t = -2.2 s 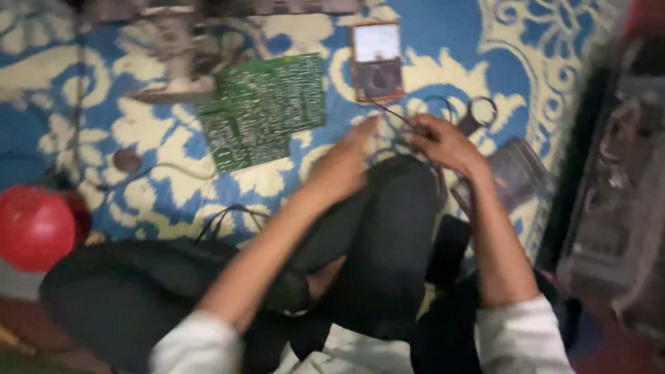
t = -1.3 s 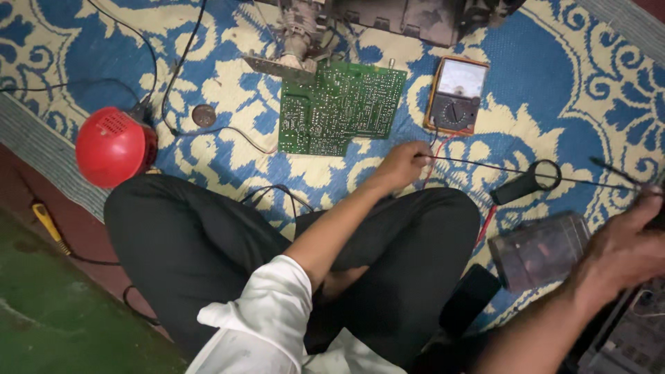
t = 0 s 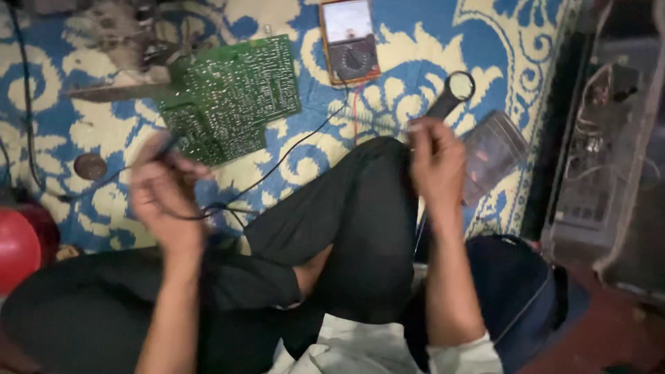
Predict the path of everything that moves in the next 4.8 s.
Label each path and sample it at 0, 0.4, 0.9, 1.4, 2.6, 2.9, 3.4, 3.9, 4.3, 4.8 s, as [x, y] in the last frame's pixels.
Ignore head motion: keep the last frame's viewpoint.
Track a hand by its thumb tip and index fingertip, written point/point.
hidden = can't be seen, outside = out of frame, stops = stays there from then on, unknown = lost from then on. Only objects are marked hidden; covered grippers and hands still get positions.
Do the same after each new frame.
black multimeter probe: [166, 148] [122, 161] [136, 133] [141, 128] [160, 123] [159, 125] [161, 124] [162, 126] [163, 125] [162, 132]
red multimeter probe: [412, 140] [427, 148] [435, 113] [450, 43] [298, 82] [296, 83] [277, 96] [242, 109] [232, 108] [229, 111]
left hand: [157, 165]/[167, 141] [95, 186]/[133, 170] [129, 136]/[138, 123] [155, 119]/[154, 113] [171, 115]/[166, 107] [171, 115]/[167, 109] [172, 115]/[166, 107] [171, 116]/[167, 109] [171, 116]/[167, 110] [170, 119]/[167, 116]
right hand: [412, 139]/[405, 138] [430, 154]/[440, 156] [473, 141]/[471, 144] [438, 81]/[438, 70] [298, 85]/[300, 83] [295, 84]/[298, 82] [275, 102]/[280, 95] [238, 115]/[240, 111] [229, 117]/[229, 109] [221, 114]/[220, 104]

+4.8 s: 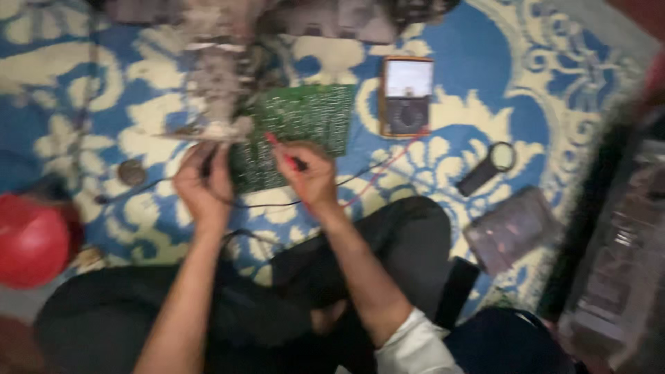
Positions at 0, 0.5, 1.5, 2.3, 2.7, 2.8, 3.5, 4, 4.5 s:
left hand: [220, 147]/[217, 142] [220, 147]/[219, 142] [220, 151]/[216, 148] [221, 149]/[216, 148] [223, 146]/[219, 143] [224, 146]/[220, 144] [227, 145]/[225, 141] [226, 146]/[223, 143] [335, 200]/[337, 190]
right hand: [273, 153]/[274, 144] [277, 155]/[280, 149] [273, 163]/[278, 154] [274, 163]/[279, 158] [276, 164]/[280, 157] [277, 162]/[280, 157] [281, 154]/[283, 148] [280, 154]/[282, 148] [358, 176]/[344, 170]

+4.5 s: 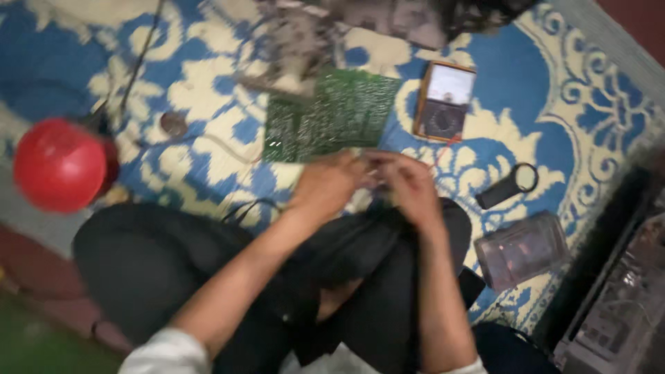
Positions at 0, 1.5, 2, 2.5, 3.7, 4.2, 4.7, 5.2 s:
right hand: [389, 166]/[375, 159] [332, 211]/[331, 192] [345, 214]/[345, 196] [511, 198]/[521, 190] [436, 119]/[443, 113] [432, 118]/[449, 119] [466, 168]/[471, 175] [454, 186]/[474, 191]

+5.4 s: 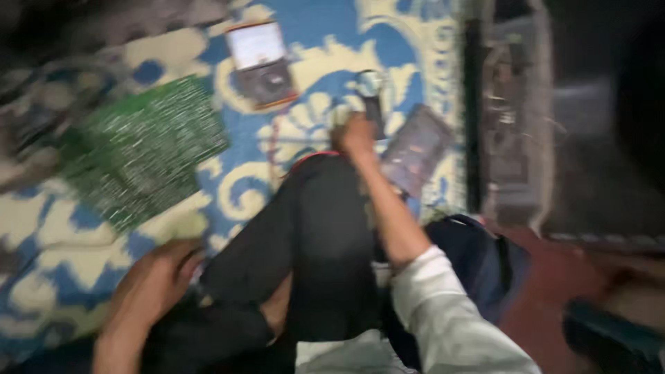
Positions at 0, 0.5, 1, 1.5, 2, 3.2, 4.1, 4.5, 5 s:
black multimeter probe: [335, 111] [338, 106] [259, 138] [145, 185] [122, 165] [121, 156] stops
red multimeter probe: hidden hidden [241, 163] [252, 97] [208, 94] [182, 121] [156, 132] [172, 127] [168, 132]
left hand: [196, 261]/[195, 246] [196, 238]/[191, 220] [210, 223]/[208, 188] [160, 176]/[147, 166] [136, 157]/[127, 149] [135, 151]/[131, 143] [138, 153]/[137, 146] stops
right hand: [333, 120]/[345, 114] [331, 108]/[337, 105] [217, 181]/[227, 172] [247, 119]/[242, 99] [195, 99]/[190, 87] [175, 119]/[174, 112] [132, 120]/[130, 114] [153, 121]/[153, 115] [157, 129]/[153, 125]

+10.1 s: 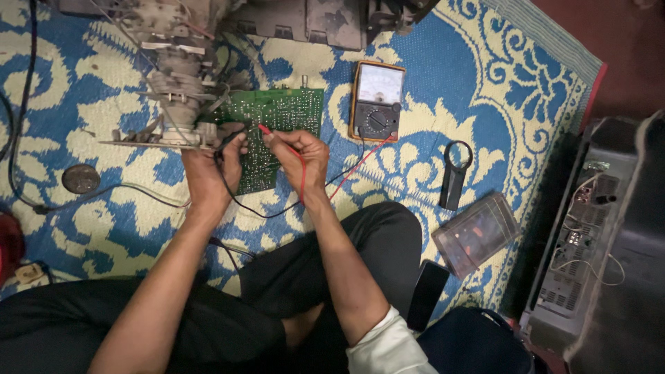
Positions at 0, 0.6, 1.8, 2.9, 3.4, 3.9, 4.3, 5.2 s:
left hand: [239, 136]/[241, 131] [237, 136]/[241, 131] [240, 140]/[241, 141] [240, 141]/[242, 136] [241, 140]/[245, 142] stops

